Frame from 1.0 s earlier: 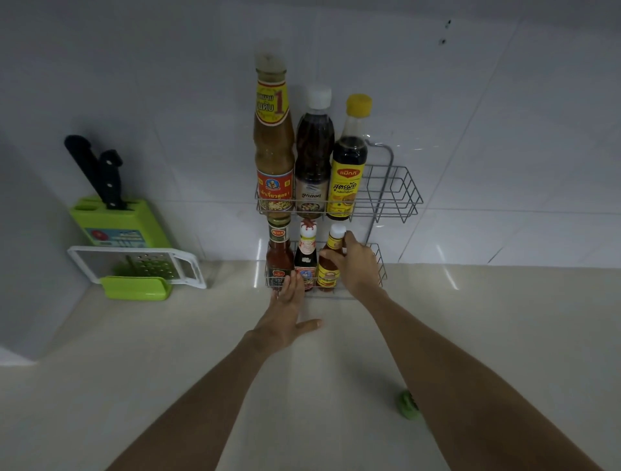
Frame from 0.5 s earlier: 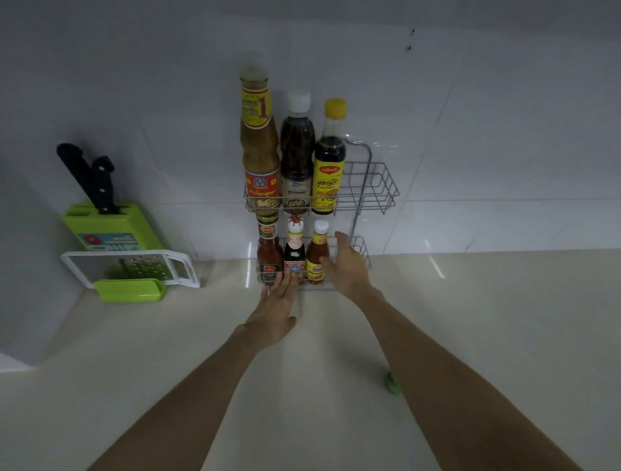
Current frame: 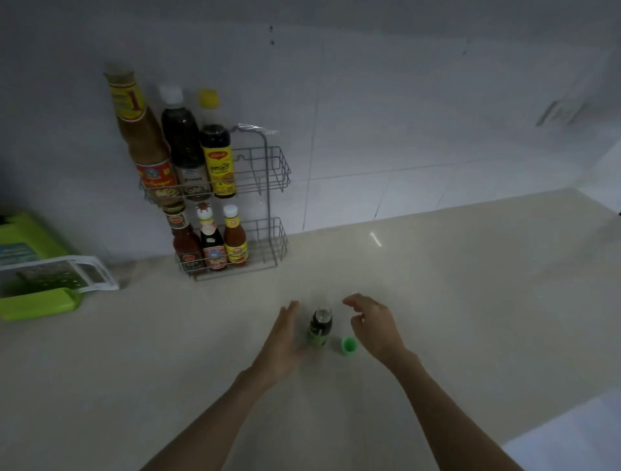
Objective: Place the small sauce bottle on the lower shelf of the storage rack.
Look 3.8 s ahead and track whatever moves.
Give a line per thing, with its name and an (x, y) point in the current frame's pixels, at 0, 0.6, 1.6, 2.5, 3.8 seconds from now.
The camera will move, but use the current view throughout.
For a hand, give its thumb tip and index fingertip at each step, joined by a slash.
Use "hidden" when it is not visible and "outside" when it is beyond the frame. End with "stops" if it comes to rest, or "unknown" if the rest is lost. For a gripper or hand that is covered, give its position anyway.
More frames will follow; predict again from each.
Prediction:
small dark sauce bottle with green label: (320, 327) (324, 323) (317, 335) (284, 338) (268, 227)
green bottle cap: (348, 346) (359, 316) (332, 306) (289, 309) (272, 208)
left hand: (313, 342)/(296, 301) (336, 339)/(329, 319) (335, 341)/(323, 316) (302, 346)/(291, 320) (266, 278)/(234, 239)
right hand: (359, 319)/(346, 302) (359, 331)/(355, 312) (311, 329)/(324, 290) (273, 327)/(287, 301) (265, 230)/(271, 212)

